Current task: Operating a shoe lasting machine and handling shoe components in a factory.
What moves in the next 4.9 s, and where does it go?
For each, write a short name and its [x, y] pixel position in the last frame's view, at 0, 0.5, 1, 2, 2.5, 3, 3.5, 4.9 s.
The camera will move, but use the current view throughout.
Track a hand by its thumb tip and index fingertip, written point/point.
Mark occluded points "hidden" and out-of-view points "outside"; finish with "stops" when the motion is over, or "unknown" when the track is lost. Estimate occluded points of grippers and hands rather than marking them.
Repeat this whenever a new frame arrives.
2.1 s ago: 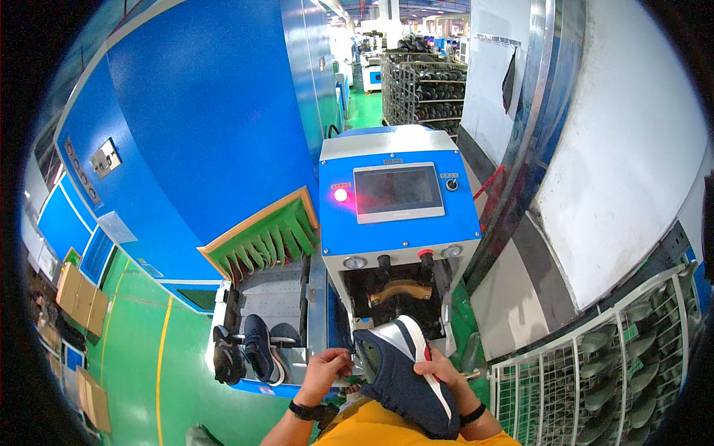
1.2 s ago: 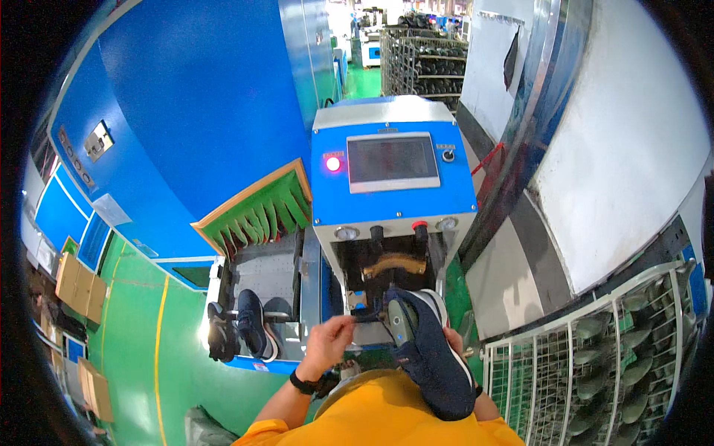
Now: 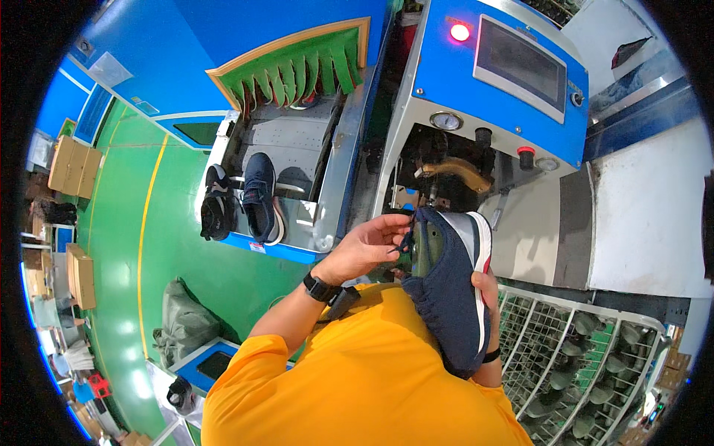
navy sneaker with white sole: [451, 288] [442, 288] [440, 289] [456, 300] [473, 261] [467, 231] [454, 227] [423, 261]
left hand: [397, 251]/[407, 217] [398, 241]/[405, 228] [392, 241]/[394, 238] [420, 259]/[412, 273] [389, 261]/[391, 269] [385, 240]/[390, 251] [403, 243]/[405, 247] [471, 184]/[460, 173]
right hand: [474, 275]/[460, 251] [467, 272]/[460, 248] [462, 271]/[459, 252] [475, 282]/[471, 269] [479, 239]/[506, 211] [455, 210]/[493, 177] [444, 221]/[488, 194] [431, 215]/[460, 209]

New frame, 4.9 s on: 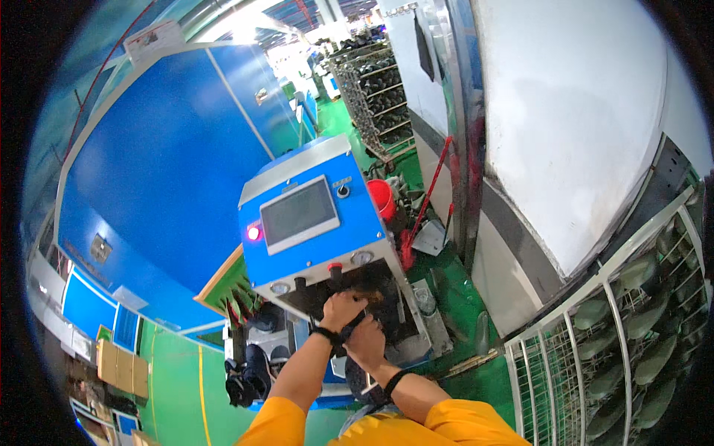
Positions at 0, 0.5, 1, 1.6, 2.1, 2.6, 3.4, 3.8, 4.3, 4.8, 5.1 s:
navy sneaker with white sole: [361, 374] [359, 376] [368, 405] [338, 422] [416, 427] [408, 417] [272, 371] [274, 389] outside hidden hidden
navy sneaker with white sole: [259, 369] [259, 369] [259, 369] [259, 369] [259, 369] [259, 369] [259, 369] [257, 393] outside hidden hidden
green shoe last: hidden hidden [365, 342] [367, 362] outside outside hidden hidden hidden hidden hidden
left hand: [365, 300]/[359, 296] [364, 312]/[356, 307] [348, 384]/[373, 395] [322, 422]/[328, 418] [385, 430]/[372, 428] [391, 414]/[379, 417] [285, 399]/[279, 400] [288, 414]/[280, 414] outside outside [270, 388]/[264, 383]
right hand: [345, 340]/[366, 323] [348, 348]/[365, 329] [375, 425]/[396, 391] [367, 380]/[381, 356] outside outside/[619, 444] [474, 387]/[485, 370] [421, 371]/[428, 360] [389, 378]/[387, 369] [332, 353]/[332, 346] [264, 272]/[258, 250]

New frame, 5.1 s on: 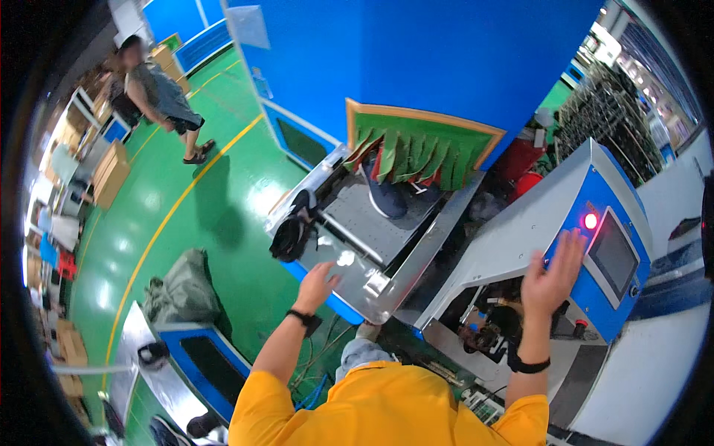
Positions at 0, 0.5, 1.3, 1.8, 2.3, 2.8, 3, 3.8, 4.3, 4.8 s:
navy sneaker with white sole: [385, 193] [389, 202] [398, 226] [438, 368] [454, 390] [462, 397] [464, 397] [460, 400] [454, 397] [446, 394]
green shoe last: hidden hidden [378, 207] [409, 343] [449, 354] [458, 363] [456, 365] [452, 366] [446, 360] [440, 354]
left hand: [336, 276]/[332, 264] [382, 178]/[373, 171] [359, 250]/[350, 243] [407, 313]/[415, 318] [462, 357]/[463, 358] [474, 364]/[472, 361] [469, 365]/[469, 362] [451, 369]/[449, 364] [391, 309]/[390, 305] [444, 347]/[430, 350]
right hand: [542, 249]/[567, 232] [544, 267]/[562, 252] [514, 284]/[540, 262] [450, 367]/[455, 329] [474, 384]/[465, 376] [483, 393]/[480, 375] stops

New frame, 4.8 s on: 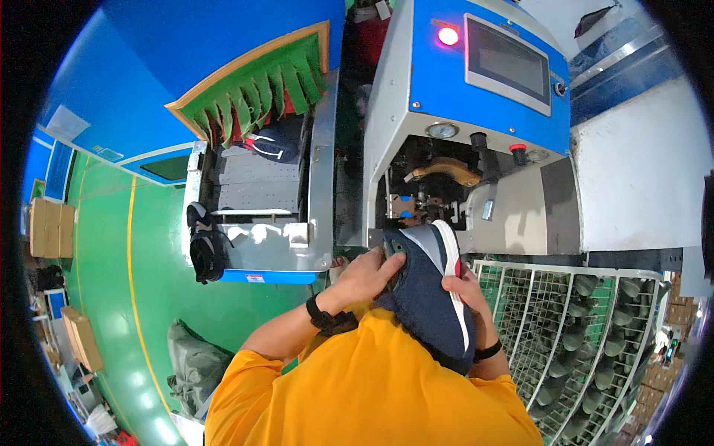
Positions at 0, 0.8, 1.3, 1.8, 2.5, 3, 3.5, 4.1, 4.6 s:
navy sneaker with white sole: [430, 292] [463, 287] [460, 284] [471, 282] [461, 237] [459, 225] [464, 271] [387, 312] [421, 295]
green shoe last: [395, 259] [439, 251] [431, 257] [446, 241] hidden hidden [450, 210] [439, 236] [543, 387]
left hand: [389, 252]/[382, 262] [422, 286]/[419, 289] [431, 257]/[416, 258] [403, 269]/[407, 279] [384, 246]/[390, 251] [381, 240]/[386, 248] [415, 256]/[418, 268] [398, 293]/[401, 296] [435, 312]/[419, 317]
right hand: [444, 277]/[444, 254] [479, 266]/[476, 251] [474, 270]/[478, 232] [482, 260]/[486, 237] [444, 218]/[471, 174] [447, 205]/[479, 169] [453, 282]/[497, 258] [444, 260]/[440, 245] [512, 403]/[529, 403]

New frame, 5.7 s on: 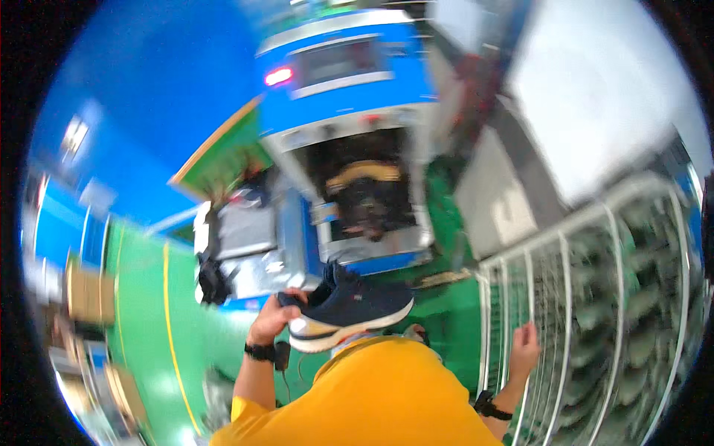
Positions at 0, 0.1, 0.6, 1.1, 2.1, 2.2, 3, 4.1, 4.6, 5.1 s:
navy sneaker with white sole: [348, 309] [307, 293] [248, 273] [240, 269] stops
navy sneaker with white sole: [250, 197] [250, 197] [250, 197] [253, 199] [315, 229] [316, 237] [405, 261] [395, 262] [385, 220] [377, 214]
green shoe last: hidden hidden hidden hidden [283, 224] [287, 233] [380, 240] [370, 242] hidden hidden
left hand: [297, 312]/[302, 301] [253, 309]/[259, 296] [262, 302]/[255, 302] [265, 193]/[245, 215] [245, 268]/[276, 251] [242, 268]/[270, 250] [274, 274]/[274, 274] [319, 281]/[325, 283] [328, 274]/[341, 280] [318, 261]/[328, 268]
right hand: [519, 334]/[528, 327] [475, 312]/[480, 300] [289, 148]/[287, 122] [287, 148]/[288, 122] [309, 197]/[303, 198] [323, 206]/[315, 205] [374, 217]/[370, 216] [402, 238]/[412, 225] [371, 209]/[403, 171] [364, 210]/[384, 165]

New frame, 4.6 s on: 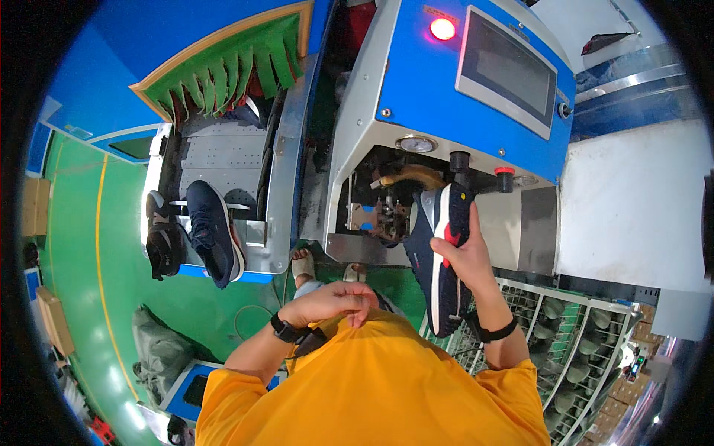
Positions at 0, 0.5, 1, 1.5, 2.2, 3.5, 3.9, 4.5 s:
navy sneaker with white sole: [442, 259] [430, 240] [431, 248] [406, 319] [332, 298] [395, 330] [250, 311] [218, 216]
green shoe last: hidden hidden hidden [414, 233] [430, 308] hidden hidden hidden
left hand: [368, 305]/[377, 311] [350, 278]/[356, 285] [352, 269]/[354, 275] [377, 275]/[389, 316] [320, 283]/[320, 283] [378, 347]/[369, 331] [221, 351]/[212, 342] [218, 273]/[207, 260]
right hand: [434, 242]/[471, 205] [411, 224]/[453, 186] [412, 248]/[464, 217] [387, 353]/[430, 320] [423, 353]/[443, 319] [485, 421]/[483, 423] [456, 351]/[462, 339] [418, 320]/[424, 299]

